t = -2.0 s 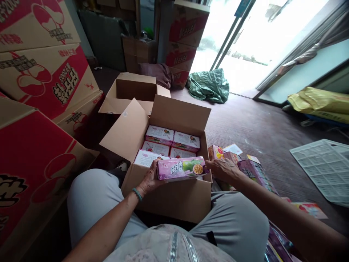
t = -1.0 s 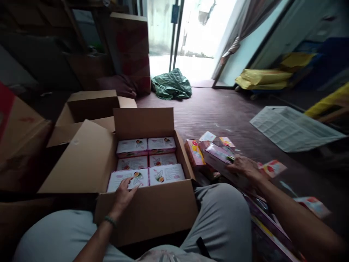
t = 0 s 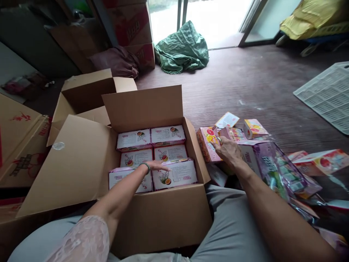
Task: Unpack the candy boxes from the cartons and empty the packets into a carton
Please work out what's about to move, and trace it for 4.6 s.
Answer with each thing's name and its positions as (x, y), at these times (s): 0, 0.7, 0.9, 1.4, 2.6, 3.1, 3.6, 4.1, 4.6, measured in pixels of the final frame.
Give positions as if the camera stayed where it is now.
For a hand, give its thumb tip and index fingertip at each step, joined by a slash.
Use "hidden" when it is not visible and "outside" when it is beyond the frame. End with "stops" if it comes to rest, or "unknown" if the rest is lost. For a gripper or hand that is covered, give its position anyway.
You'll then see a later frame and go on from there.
purple passion-fruit candy box: (174, 175) (167, 196) (156, 207) (166, 203) (151, 190) (335, 189) (309, 187) stops
purple passion-fruit candy box: (130, 180) (130, 180) (130, 180) (130, 180) (130, 180) (128, 177) (134, 175) (144, 178) (146, 216)
small utility knife: (219, 140) hidden hidden hidden hidden hidden (248, 157) (205, 179) (181, 189)
left hand: (169, 171)/(164, 162) (142, 214)/(134, 187) (140, 221)/(126, 202) (142, 214)/(124, 195) (139, 206)/(128, 180) (137, 190)/(131, 178) (120, 179)/(127, 164) (126, 201)/(124, 175) (134, 216)/(117, 196)
right hand: (213, 142)/(219, 140) (193, 181)/(189, 174) (158, 216)/(157, 212) (139, 222)/(137, 214) (175, 206)/(180, 185) (340, 216)/outside (239, 159)/(239, 151) (201, 183)/(196, 174) (129, 225)/(129, 218)

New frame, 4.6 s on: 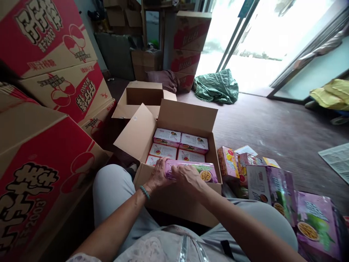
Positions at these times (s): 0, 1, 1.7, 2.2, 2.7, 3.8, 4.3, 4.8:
purple passion-fruit candy box: (191, 172) (190, 171) (182, 168) (259, 163) (265, 163) (269, 163) stops
purple passion-fruit candy box: (194, 143) (194, 143) (194, 143) (194, 143) (194, 143) (196, 144) (196, 153) (190, 167)
small utility knife: (218, 164) (185, 169) (199, 164) hidden hidden (227, 146) (226, 146) (209, 154)
right hand: (178, 174)/(175, 173) (193, 172)/(190, 174) (200, 177)/(201, 162) (258, 164)/(266, 172) (266, 161)/(278, 169) (223, 144)/(224, 148) (225, 146)/(224, 146) (210, 155)/(208, 159)

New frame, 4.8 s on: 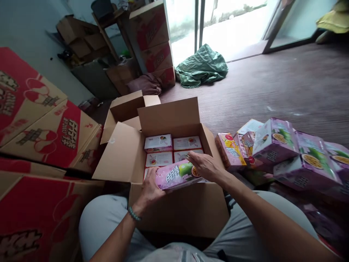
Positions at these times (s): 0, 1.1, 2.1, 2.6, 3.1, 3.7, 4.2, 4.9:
purple passion-fruit candy box: (179, 175) (183, 177) (188, 159) (219, 169) (252, 181) stops
purple passion-fruit candy box: (158, 143) (158, 143) (158, 143) (158, 143) (158, 143) (160, 142) (161, 154) (172, 181)
small utility knife: (189, 157) hidden (205, 165) (226, 149) (248, 133) (199, 145) (198, 147) hidden
left hand: (169, 186)/(159, 166) (165, 194)/(157, 177) (164, 187)/(153, 169) (168, 183)/(162, 173) (160, 159)/(156, 152) (163, 145)/(161, 136) (150, 160)/(151, 152) (163, 194)/(148, 172)
right hand: (189, 159)/(190, 163) (200, 173)/(201, 175) (204, 176)/(212, 159) unknown

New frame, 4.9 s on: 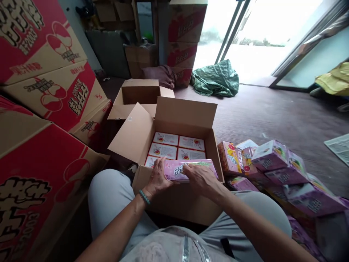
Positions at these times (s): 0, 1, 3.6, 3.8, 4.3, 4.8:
purple passion-fruit candy box: (190, 170) (187, 171) (273, 190) stops
orange grapefruit candy box: (191, 154) (191, 154) (201, 150) (204, 148) (198, 167) (195, 171)
left hand: (178, 180)/(168, 157) (175, 178)/(169, 160) (200, 144)/(191, 142) (200, 144)/(190, 140) (185, 182)/(174, 165) unknown
right hand: (188, 172)/(187, 175) (199, 171)/(197, 173) (229, 140)/(230, 140) (231, 138)/(229, 139) (200, 171)/(196, 172) (188, 173)/(186, 175)

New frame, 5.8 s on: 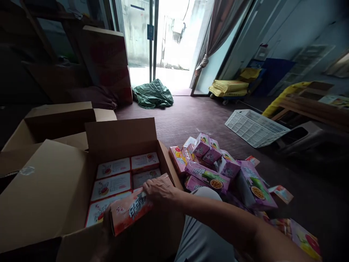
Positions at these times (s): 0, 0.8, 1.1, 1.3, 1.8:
orange grapefruit candy box: (139, 205) (193, 148) (197, 150) stops
orange grapefruit candy box: (153, 194) (153, 194) (153, 194) (154, 194) (148, 176)
small utility knife: hidden hidden (177, 148) (177, 147) (167, 159)
right hand: (150, 205)/(149, 192) (189, 145)/(195, 145) (173, 149)/(175, 145) (172, 148)/(173, 144) (166, 160)/(166, 156)

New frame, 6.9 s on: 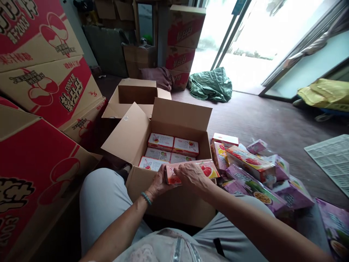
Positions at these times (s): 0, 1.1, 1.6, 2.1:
orange grapefruit candy box: (191, 172) (195, 167) (237, 175) (270, 181)
left hand: (178, 185)/(171, 169) (171, 175)/(164, 159) (161, 156)/(154, 151) (161, 164)/(156, 158)
right hand: (181, 173)/(180, 175) (215, 174)/(217, 166) unknown

